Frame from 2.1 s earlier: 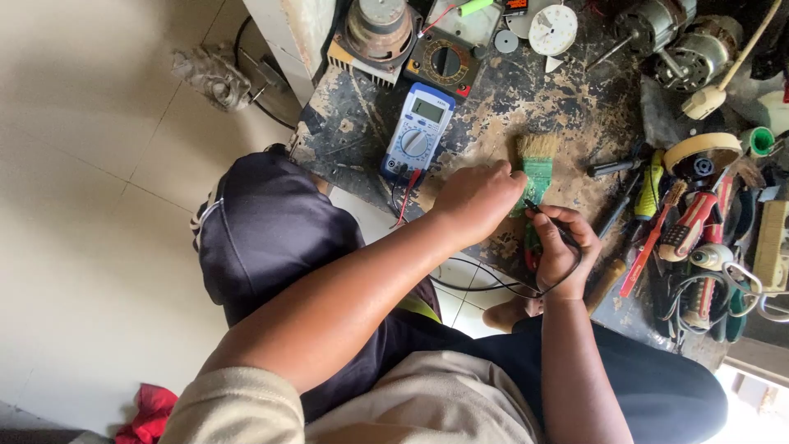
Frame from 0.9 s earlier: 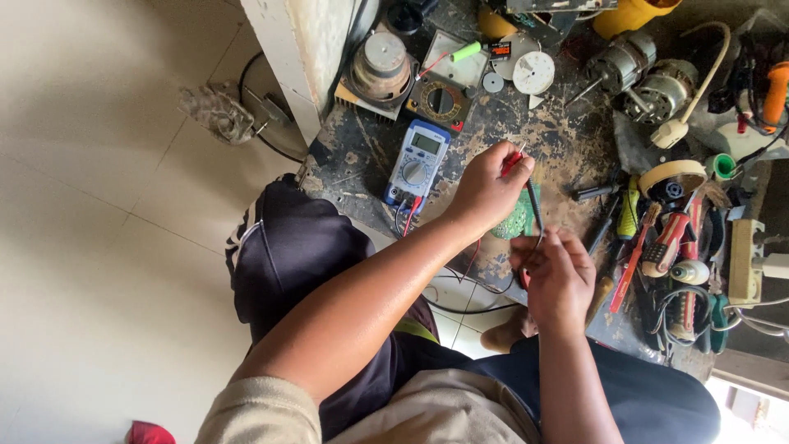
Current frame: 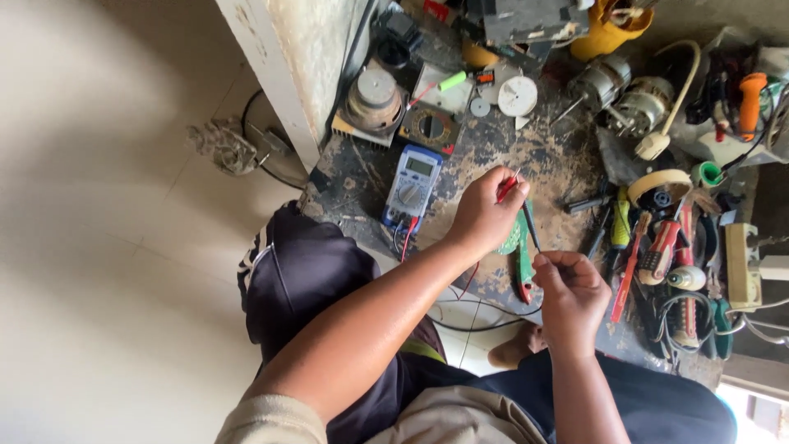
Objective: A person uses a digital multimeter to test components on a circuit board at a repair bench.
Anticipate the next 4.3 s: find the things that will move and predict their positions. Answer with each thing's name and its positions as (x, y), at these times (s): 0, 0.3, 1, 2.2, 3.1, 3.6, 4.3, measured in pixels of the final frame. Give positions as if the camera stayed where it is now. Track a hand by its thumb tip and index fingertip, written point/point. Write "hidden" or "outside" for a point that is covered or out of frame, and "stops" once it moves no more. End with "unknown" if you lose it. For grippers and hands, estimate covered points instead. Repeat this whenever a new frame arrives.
black multimeter probe: (529, 223) (531, 226) (538, 228) (538, 236) (551, 254) (543, 252) (542, 254)
left hand: (523, 186)/(522, 189) (525, 187)/(525, 190) (528, 190)/(530, 191) (532, 204)/(540, 201) (501, 223)/(504, 236) (494, 231)/(498, 243) (494, 232)/(495, 241)
right hand: (538, 257)/(543, 258) (540, 255)/(541, 261) (547, 256)/(555, 258) (541, 269)/(546, 244) (580, 261)/(564, 254) (566, 256)/(555, 252) (564, 256)/(553, 253)

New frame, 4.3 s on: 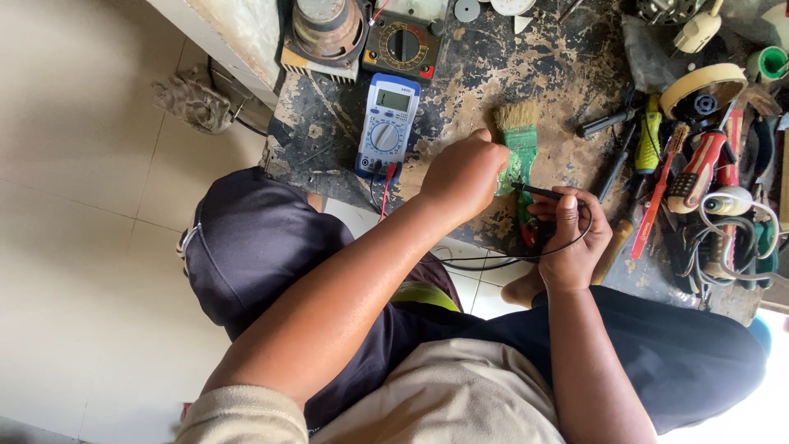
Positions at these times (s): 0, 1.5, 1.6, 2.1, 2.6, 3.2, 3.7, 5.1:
left hand: (485, 172)/(484, 183) (488, 167)/(498, 172) (489, 168)/(499, 172) (483, 168)/(497, 172) (483, 166)/(496, 172) (487, 170)/(498, 175) stops
right hand: (568, 193)/(556, 190) (555, 195)/(549, 186) (555, 196)/(549, 185) (555, 195)/(548, 185) (581, 192)/(564, 188) (582, 193)/(569, 187) (587, 193)/(572, 187) (578, 190)/(570, 188)

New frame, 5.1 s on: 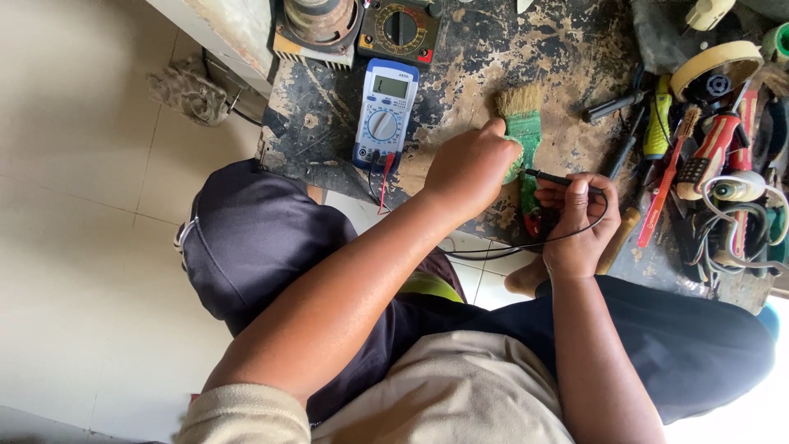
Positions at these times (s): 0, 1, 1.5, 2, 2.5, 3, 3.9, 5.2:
right hand: (583, 178)/(575, 177) (581, 177)/(572, 178) (580, 177)/(573, 177) (578, 178)/(572, 179) (552, 181)/(554, 178) (551, 180)/(553, 172) (548, 179)/(550, 171) (553, 181)/(550, 179)

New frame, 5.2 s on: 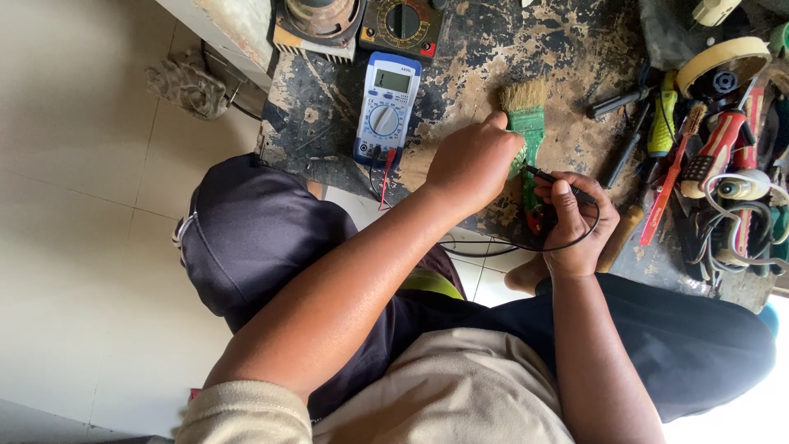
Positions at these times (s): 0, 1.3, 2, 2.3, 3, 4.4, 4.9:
left hand: (498, 152)/(508, 155) (500, 150)/(506, 156) (497, 154)/(505, 160) (495, 158)/(506, 160) (497, 153)/(506, 159) (481, 157)/(492, 164) (482, 155)/(493, 159)

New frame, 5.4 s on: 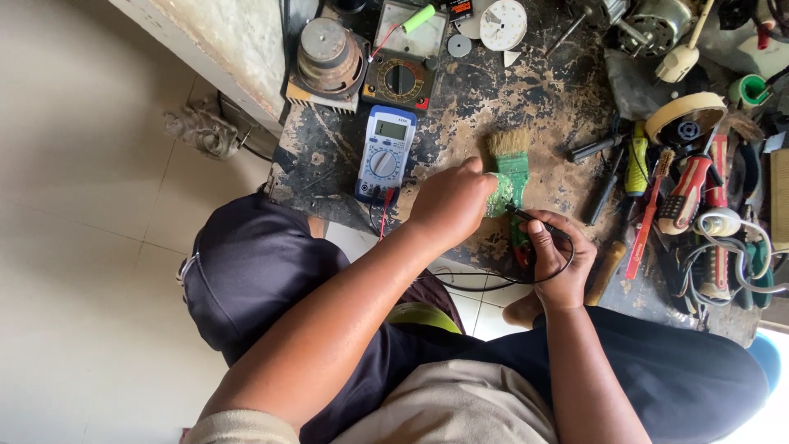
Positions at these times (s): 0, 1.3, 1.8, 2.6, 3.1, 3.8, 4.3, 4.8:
left hand: (472, 193)/(483, 198) (476, 193)/(483, 196) (476, 195)/(483, 195) (474, 191)/(482, 195) (474, 189)/(486, 192) (478, 196)/(493, 202) (484, 213)/(497, 204) (492, 217)/(499, 209)
right hand: (529, 219)/(532, 213) (528, 218)/(531, 211) (528, 217)/(530, 211) (529, 217)/(531, 210) (531, 218)/(532, 212) (533, 218)/(536, 211) (536, 218)/(536, 212) (549, 218)/(543, 207)

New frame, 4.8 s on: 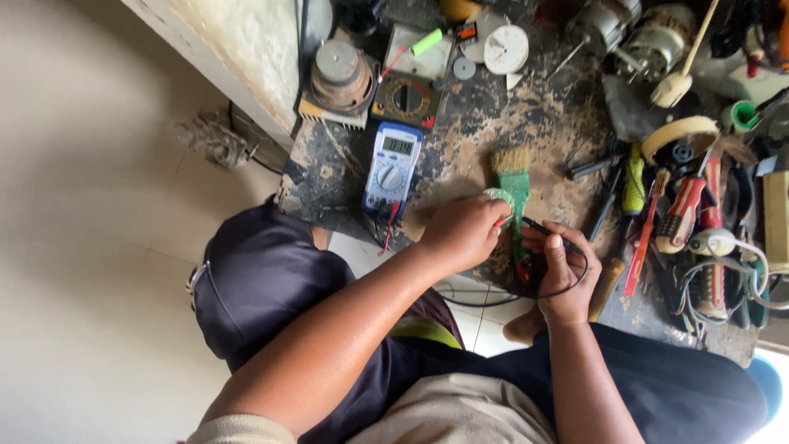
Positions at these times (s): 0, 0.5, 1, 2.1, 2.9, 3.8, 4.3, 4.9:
red multimeter probe: (502, 222) (514, 246) (513, 265) (514, 268) (508, 285) (512, 229) (510, 229) (497, 232)
left hand: (495, 231)/(501, 223) (512, 257)/(529, 222) (484, 209)/(494, 199) (390, 168)/(377, 171) (522, 258)/(517, 252) (513, 238)/(504, 238) (509, 237)/(505, 237) (496, 240)/(497, 237)
right hand: (550, 233)/(544, 222) (527, 239)/(542, 232) (526, 240)/(542, 236) (527, 243)/(542, 238) (529, 243)/(544, 237) (540, 244)/(538, 235) stops

